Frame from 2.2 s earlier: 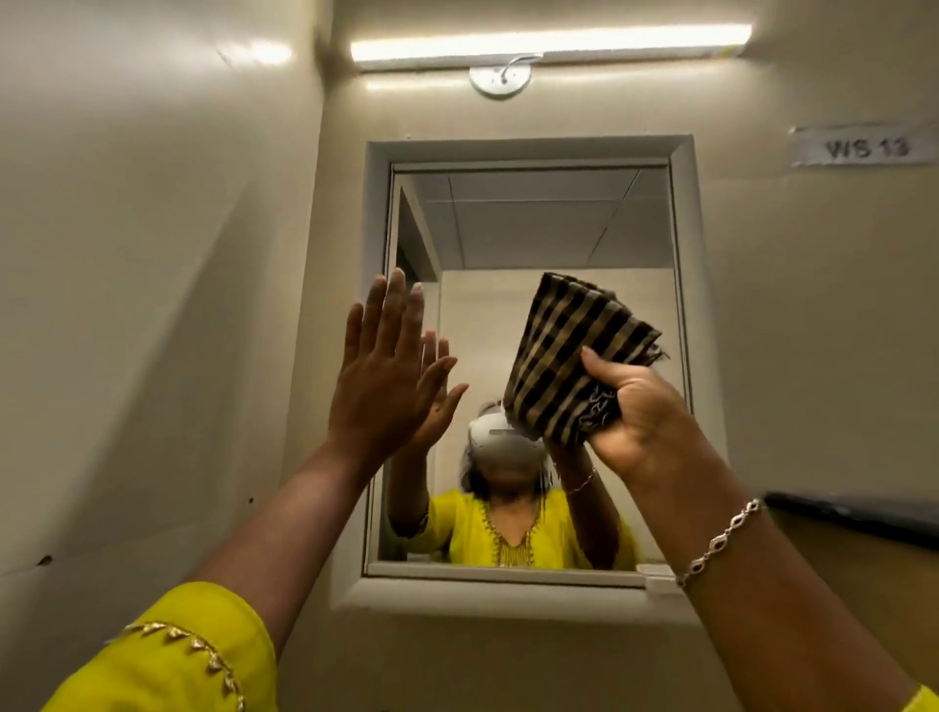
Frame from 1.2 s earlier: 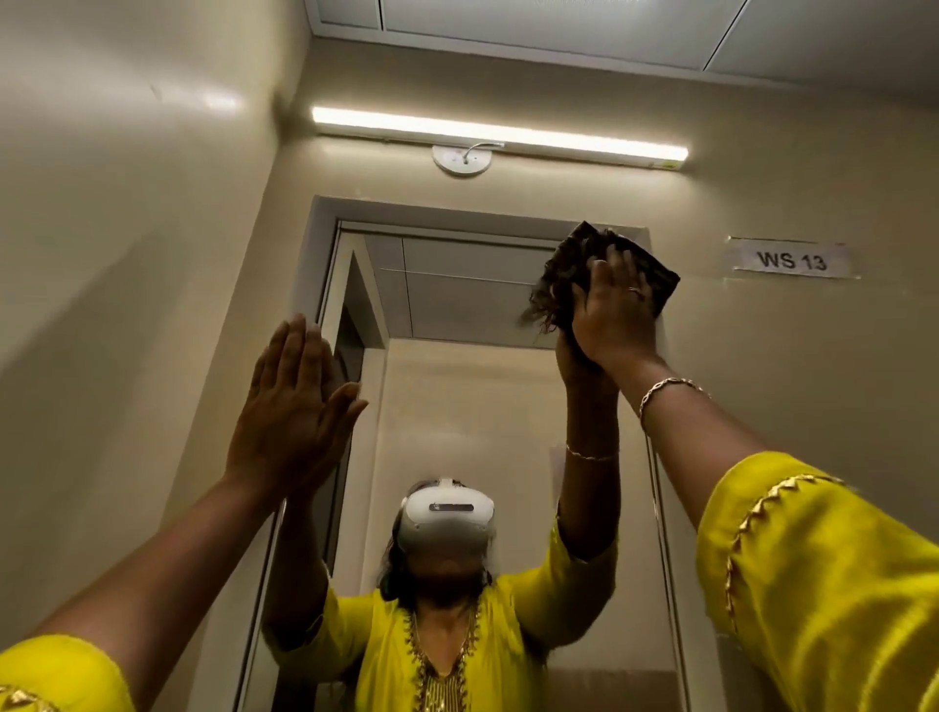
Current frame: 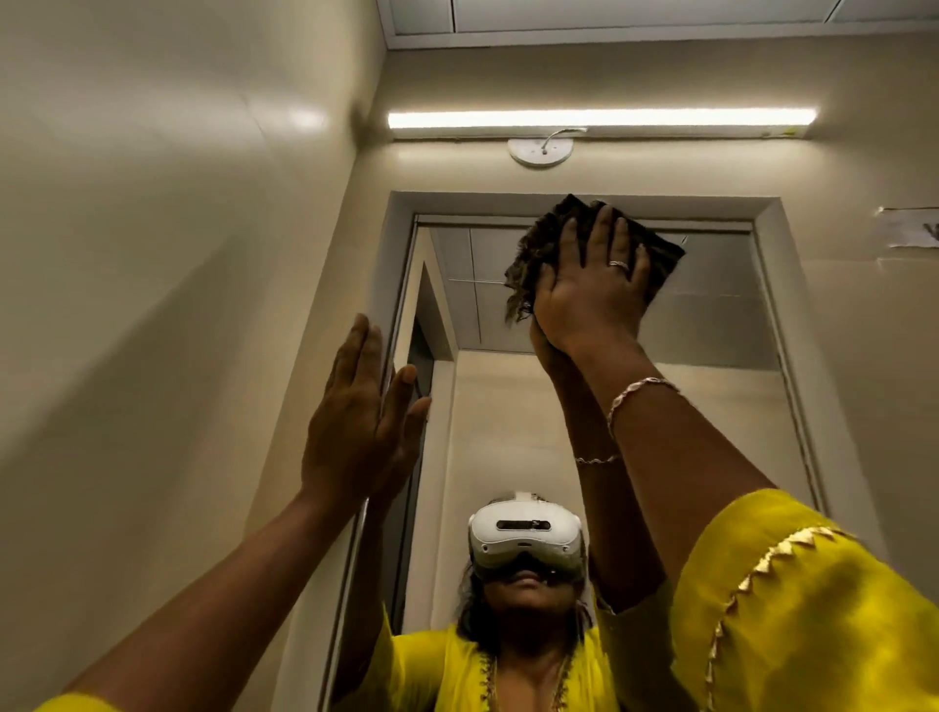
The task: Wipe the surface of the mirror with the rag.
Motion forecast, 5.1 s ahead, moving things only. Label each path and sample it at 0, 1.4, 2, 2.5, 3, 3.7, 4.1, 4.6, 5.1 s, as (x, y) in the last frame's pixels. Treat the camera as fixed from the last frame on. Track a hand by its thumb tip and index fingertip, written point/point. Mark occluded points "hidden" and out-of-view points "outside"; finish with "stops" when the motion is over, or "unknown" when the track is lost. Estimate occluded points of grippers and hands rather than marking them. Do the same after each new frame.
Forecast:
black and tan checkered rag: (593, 260) (482, 310) (661, 278) (723, 283) (685, 313) (488, 313) (449, 323) (505, 347) (667, 345)
left hand: (416, 373)/(375, 317) (421, 373)/(375, 325) (449, 385)/(375, 330) (448, 386)/(374, 329) (434, 380)/(372, 337) (414, 381)/(374, 328) (401, 372)/(382, 330) (425, 383)/(372, 333) (422, 384)/(372, 334)
right hand: (549, 257)/(577, 207) (445, 325)/(449, 267) (621, 285)/(627, 233) (682, 287)/(698, 237) (637, 315)/(662, 262) (442, 322)/(460, 268) (391, 346)/(406, 282) (462, 366)/(466, 305) (625, 362)/(626, 300)

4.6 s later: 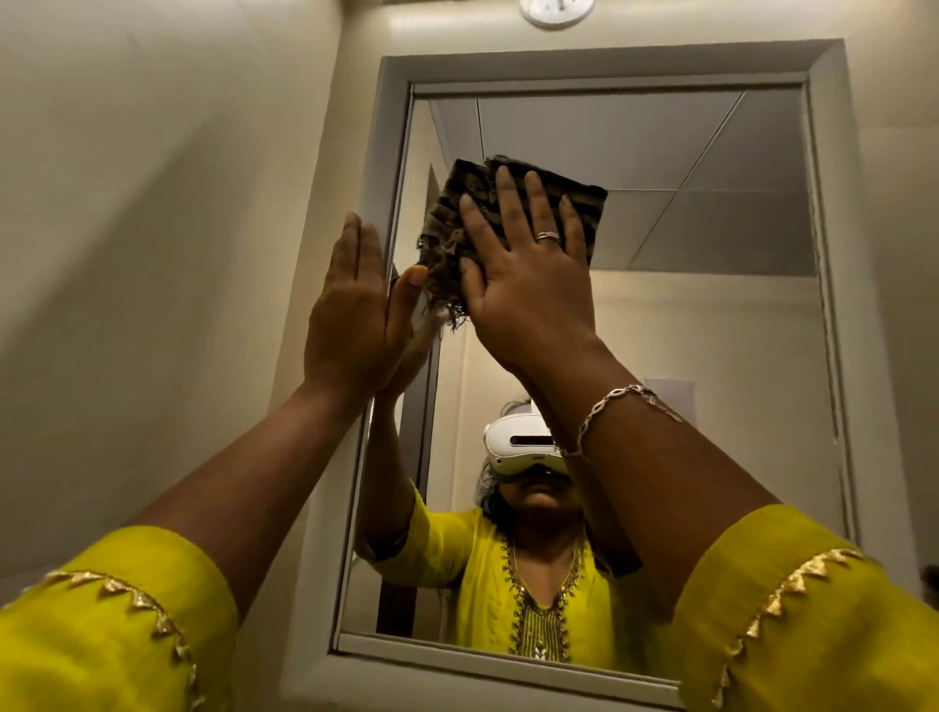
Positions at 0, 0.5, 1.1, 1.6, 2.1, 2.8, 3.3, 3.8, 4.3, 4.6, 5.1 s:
black and tan checkered rag: (512, 230) (690, 222) (775, 251) (649, 271) (498, 269) (469, 298) (578, 310) (715, 304) (769, 303) (786, 314) (736, 344)
left hand: (425, 262)/(369, 221) (423, 268)/(369, 221) (395, 264)/(363, 226) (386, 251)/(370, 228) (385, 247)/(373, 225) (408, 256)/(368, 220) (422, 258)/(369, 227) (410, 262)/(367, 230) (405, 263)/(365, 231) (404, 250)/(377, 250) (384, 251)/(404, 284)
right hand: (466, 252)/(470, 184) (642, 242)/(647, 173) (720, 262)/(750, 194) (592, 283)/(624, 223) (437, 278)/(460, 211) (414, 321)/(415, 257) (537, 332)/(536, 267) (669, 327)/(665, 259) (719, 320)/(721, 252) (731, 330)/(755, 259) (673, 347)/(715, 286)

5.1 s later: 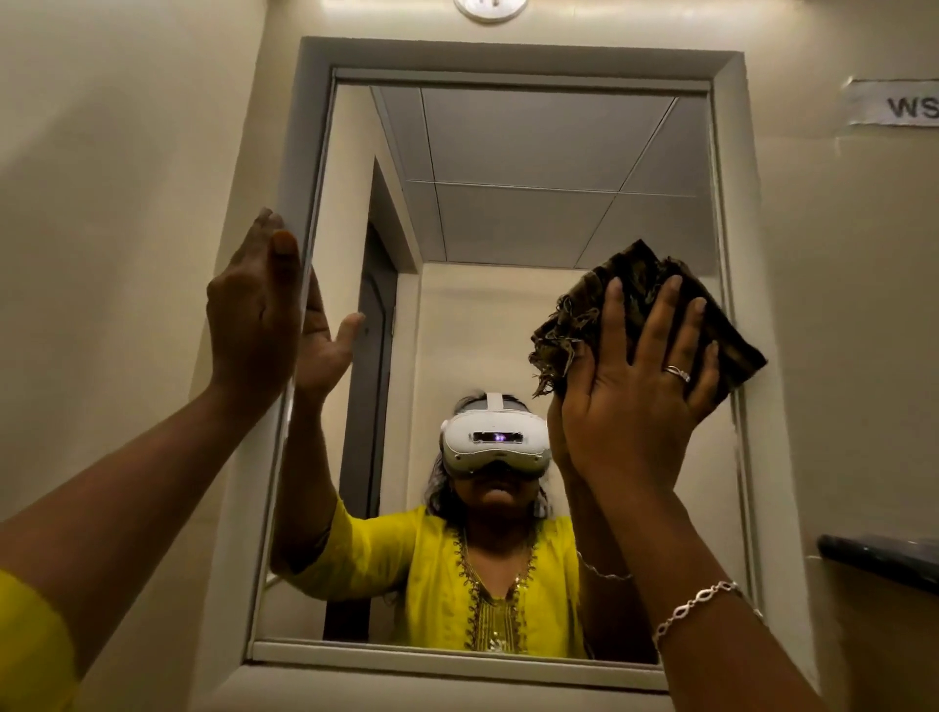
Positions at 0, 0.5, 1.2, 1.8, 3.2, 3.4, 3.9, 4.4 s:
black and tan checkered rag: (646, 335) (477, 330) (370, 344) (504, 372) (594, 420) (491, 412) (356, 392) (362, 462)
left hand: (288, 237)/(322, 274) (307, 269)/(302, 230) (274, 227)/(287, 204) (321, 249)/(287, 203) (285, 250)/(278, 220) (278, 253)/(280, 225) (224, 372)/(247, 334) (223, 427)/(242, 376)
right hand: (589, 339)/(628, 279) (417, 347)/(451, 283) (307, 385)/(314, 309) (457, 402)/(455, 329) (529, 433)/(565, 365) (427, 432)/(459, 358) (291, 419)/(305, 343) (316, 498)/(309, 417)

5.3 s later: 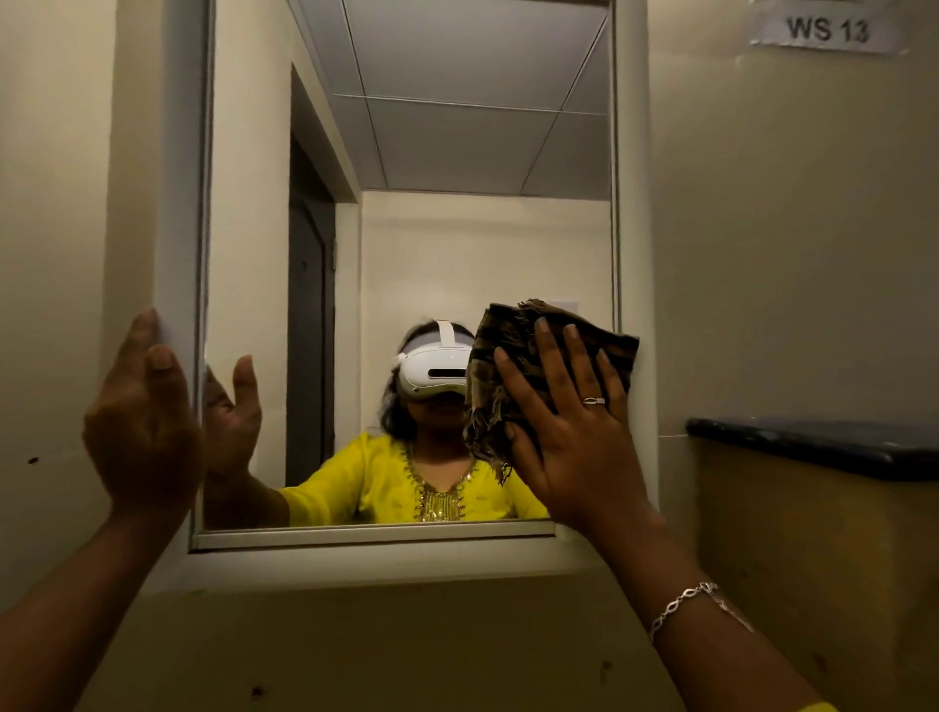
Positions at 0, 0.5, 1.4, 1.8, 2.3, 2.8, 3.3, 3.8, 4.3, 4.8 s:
black and tan checkered rag: (550, 385) (578, 389) (335, 422) (269, 444) (302, 465) (423, 463) (485, 455) (531, 450) (583, 445) (622, 437)
right hand: (509, 409)/(507, 344) (530, 404)/(558, 339) (277, 457)/(286, 378) (218, 497)/(201, 404) (265, 510)/(245, 435) (399, 501)/(371, 436) (472, 495)/(438, 426) (520, 488)/(486, 427) (574, 488)/(543, 427) (611, 464)/(583, 412)

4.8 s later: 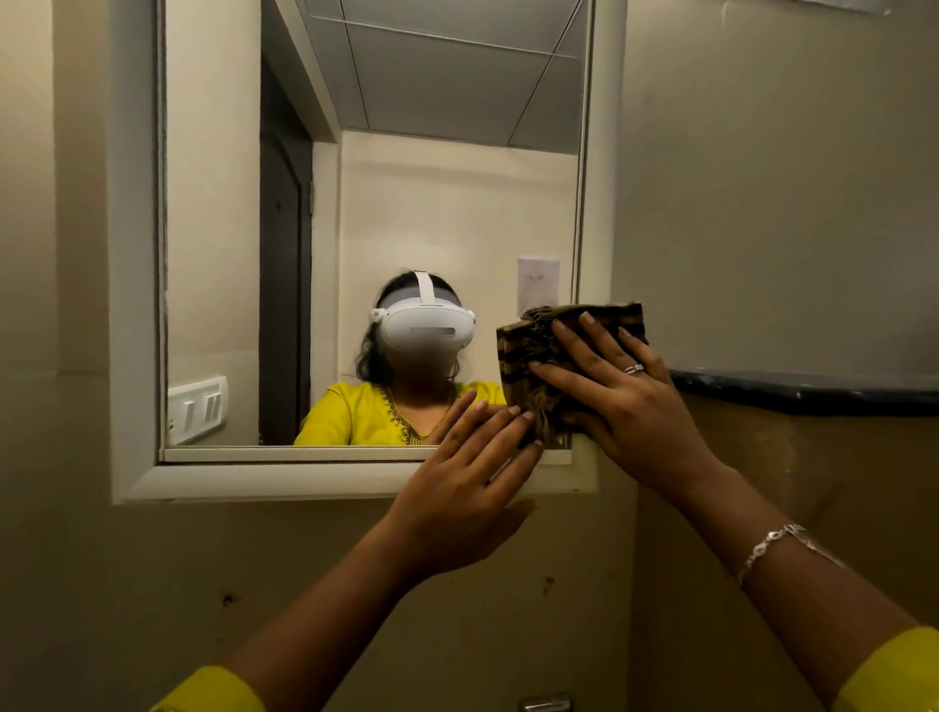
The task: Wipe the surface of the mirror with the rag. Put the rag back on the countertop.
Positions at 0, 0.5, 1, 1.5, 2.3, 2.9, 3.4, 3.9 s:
black and tan checkered rag: (572, 373) (644, 306) (581, 380) (517, 505) (835, 292) (768, 343) (840, 374) (862, 372)
left hand: (534, 491)/(532, 435) (565, 446)/(553, 388) (511, 353)/(524, 352) (534, 411)/(521, 417) (775, 222)/(792, 199) (742, 305)/(768, 293) (812, 353)/(837, 338) (841, 369)/(842, 363)
right hand: (561, 397)/(539, 349) (637, 294)/(637, 251) (626, 339)/(577, 349) (595, 395)/(561, 339) (859, 225)/(831, 222) (811, 301)/(777, 297) (877, 350)/(849, 349) outside/(875, 369)

